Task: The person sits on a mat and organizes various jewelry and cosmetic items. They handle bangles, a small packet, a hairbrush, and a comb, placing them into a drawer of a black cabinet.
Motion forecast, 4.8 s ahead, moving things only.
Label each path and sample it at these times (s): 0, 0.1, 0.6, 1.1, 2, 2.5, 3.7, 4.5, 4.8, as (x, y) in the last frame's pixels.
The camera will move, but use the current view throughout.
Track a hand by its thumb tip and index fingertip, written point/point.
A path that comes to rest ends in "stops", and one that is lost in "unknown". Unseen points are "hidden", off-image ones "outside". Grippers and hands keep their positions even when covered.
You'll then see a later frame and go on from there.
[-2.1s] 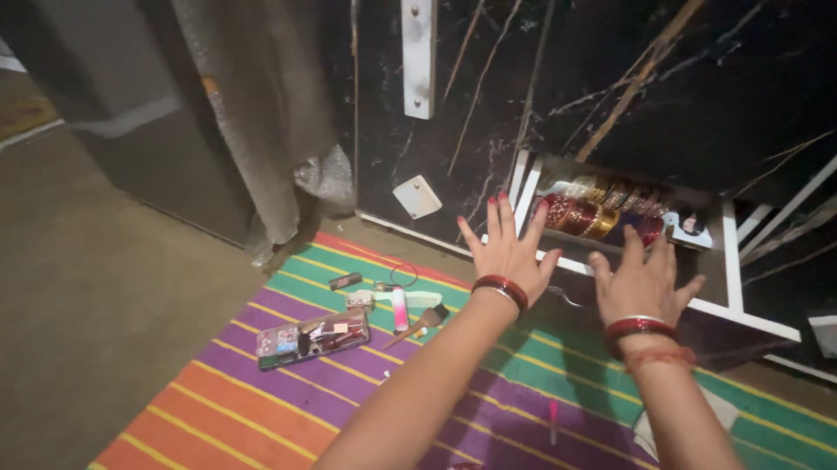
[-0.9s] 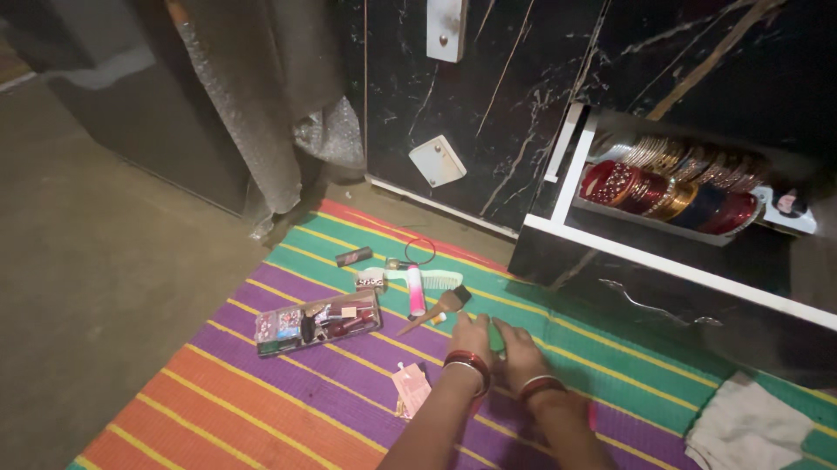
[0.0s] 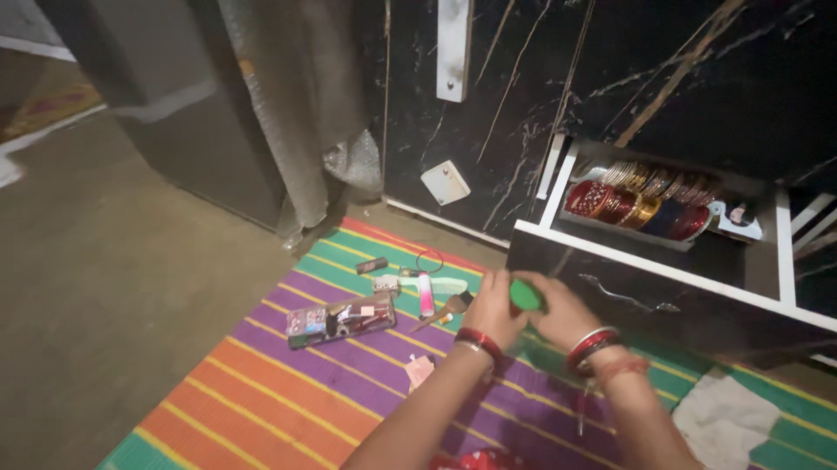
small jar with green lid: (526, 296) (531, 287) (574, 256) (751, 224) (737, 249) (758, 257) stops
clear rectangular cosmetics case: (341, 320) (341, 320) (341, 320) (341, 320) (341, 320) (341, 320) (341, 320) (344, 329) (350, 337)
left hand: (528, 315)/(510, 275) (531, 306)/(517, 271) (567, 271)/(557, 240) (716, 255)/(707, 213) (747, 272)/(719, 235) (750, 270)/(738, 216) (422, 284)/(398, 249) (292, 320)/(284, 341) (294, 324)/(287, 347)
right hand: (527, 314)/(519, 270) (531, 305)/(525, 263) (565, 271)/(569, 231) (737, 229)/(763, 199) (735, 260)/(756, 238) (760, 254)/(794, 237) (443, 300)/(463, 268) (382, 318)/(390, 317) (398, 322)/(402, 323)

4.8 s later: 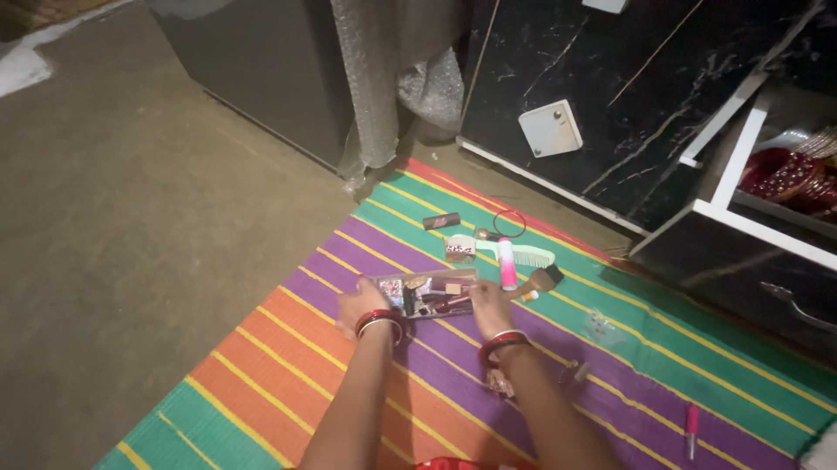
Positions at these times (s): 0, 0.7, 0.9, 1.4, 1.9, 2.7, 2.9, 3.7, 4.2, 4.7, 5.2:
clear rectangular cosmetics case: (421, 295) (546, 269) (628, 265) outside outside outside (833, 250) (828, 253) outside outside outside
left hand: (362, 276)/(351, 299) (504, 239)/(451, 239) (573, 228)/(504, 229) (795, 206)/(687, 181) outside (789, 213)/(759, 217) (782, 224)/(755, 221) (764, 226)/(750, 212) outside/(831, 204) outside outside
right hand: (474, 284)/(476, 284) (619, 291)/(644, 278) (703, 292)/(733, 279) outside outside outside outside outside outside outside outside

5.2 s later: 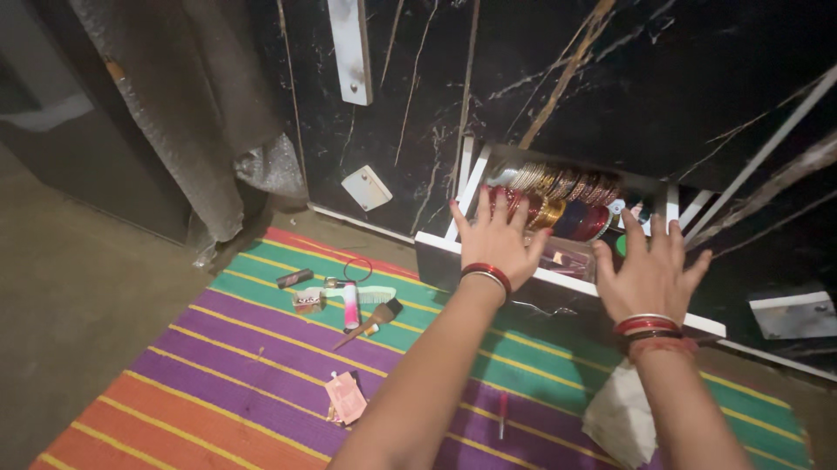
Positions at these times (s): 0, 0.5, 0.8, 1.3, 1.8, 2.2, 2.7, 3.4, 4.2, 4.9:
left hand: (546, 230)/(522, 193) (556, 251)/(534, 194) (558, 252)/(535, 196) (561, 266)/(537, 195) (557, 255)/(520, 201) (555, 254)/(515, 205) (558, 266)/(524, 209) stops
right hand: (597, 243)/(629, 210) (593, 243)/(624, 204) (583, 247)/(621, 200) (578, 244)/(629, 196) (575, 241)/(617, 197) (577, 239)/(617, 198) (612, 242)/(648, 218) (608, 244)/(650, 219) (606, 248)/(643, 223) (609, 248)/(641, 225)

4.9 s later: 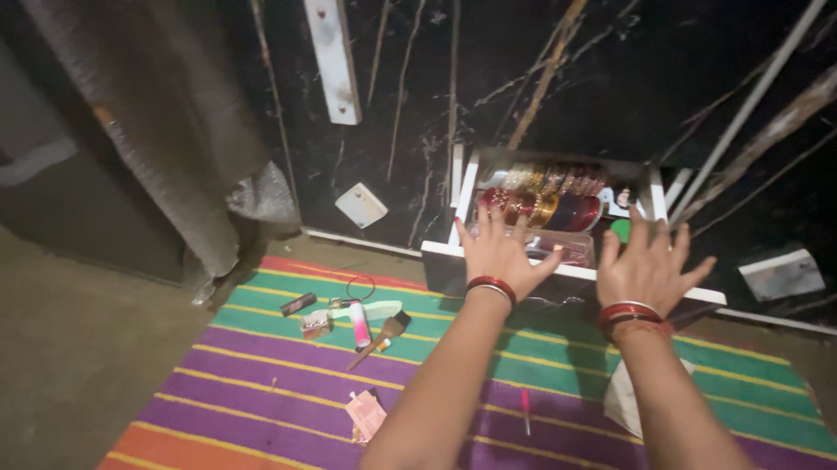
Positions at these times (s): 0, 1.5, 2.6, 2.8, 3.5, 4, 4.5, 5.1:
slim tube with bright pink cap: (526, 410) (526, 410) (526, 354) (544, 310) (673, 250) hidden hidden hidden
left hand: (562, 255)/(521, 209) (497, 312)/(455, 249) (490, 345)/(480, 347) (524, 323)/(513, 321) (613, 249)/(616, 236) (627, 264)/(625, 253) (640, 237)/(646, 230) (654, 262)/(661, 209)
right hand: (610, 235)/(637, 209) (510, 304)/(530, 270) (524, 347)/(528, 341) (542, 315)/(544, 307) (668, 247)/(681, 236) (645, 255)/(646, 251) (663, 233)/(669, 235) (669, 243)/(705, 208)

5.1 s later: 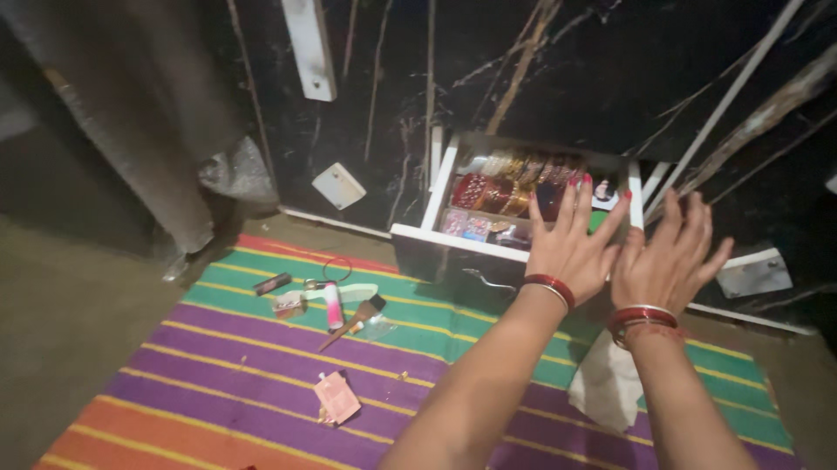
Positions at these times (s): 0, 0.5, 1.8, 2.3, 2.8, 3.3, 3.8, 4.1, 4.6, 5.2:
small clear box with patterned label: (289, 304) (289, 304) (289, 304) (289, 304) (289, 304) (284, 307) (333, 250) (380, 196) (536, 198) (547, 223)
pink and white cosmetic bottle: (333, 305) (333, 305) (333, 305) (333, 305) (342, 301) (351, 303) stops
left hand: (617, 247)/(626, 194) (541, 281)/(540, 222) (397, 297)/(379, 251) (346, 324)/(334, 296) (331, 315)/(323, 292) (295, 312)/(296, 305) (336, 260)/(332, 239) (390, 210)/(382, 186) (538, 211)/(532, 177) (520, 203)/(508, 200)
right hand: (632, 229)/(670, 193) (574, 268)/(627, 227) (390, 307)/(392, 268) (363, 322)/(349, 300) (368, 329)/(359, 316) (367, 329)/(353, 311) (365, 278)/(353, 267) (404, 227)/(390, 219) (535, 216)/(536, 177) (560, 236)/(570, 211)

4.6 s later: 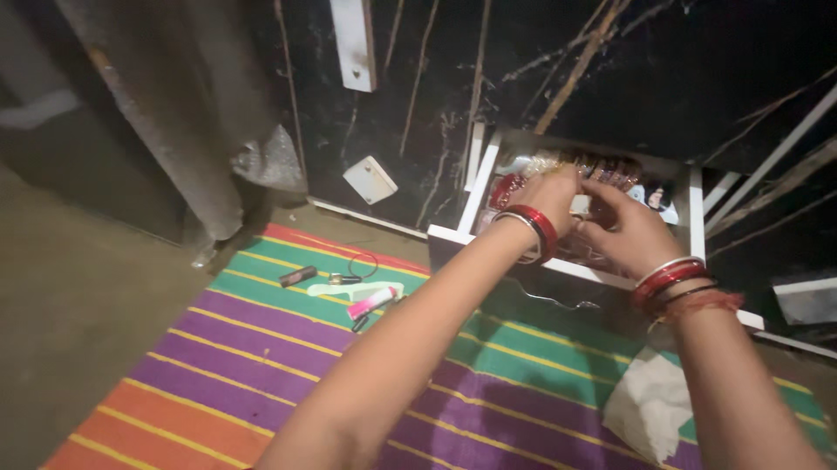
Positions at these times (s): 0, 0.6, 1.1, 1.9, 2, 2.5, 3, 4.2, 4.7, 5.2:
small clear box with patterned label: (579, 206) (587, 232) (599, 232) hidden hidden hidden hidden hidden hidden hidden
left hand: (580, 220)/(576, 182) (559, 209)/(546, 205) (532, 231)/(536, 233) (531, 239)/(527, 242) (529, 244)/(525, 246) (527, 240)/(526, 240) (537, 231)/(519, 234) (522, 219)/(509, 230) (520, 249)/(517, 204) (495, 312)/(493, 256)
right hand: (577, 225)/(581, 183) (600, 248)/(612, 222) (605, 249)/(625, 222) (571, 279)/(564, 265) (571, 280)/(563, 267) (558, 274)/(557, 263) (545, 253)/(538, 239) (524, 245)/(523, 235) (539, 287)/(574, 239) (510, 319)/(558, 271)

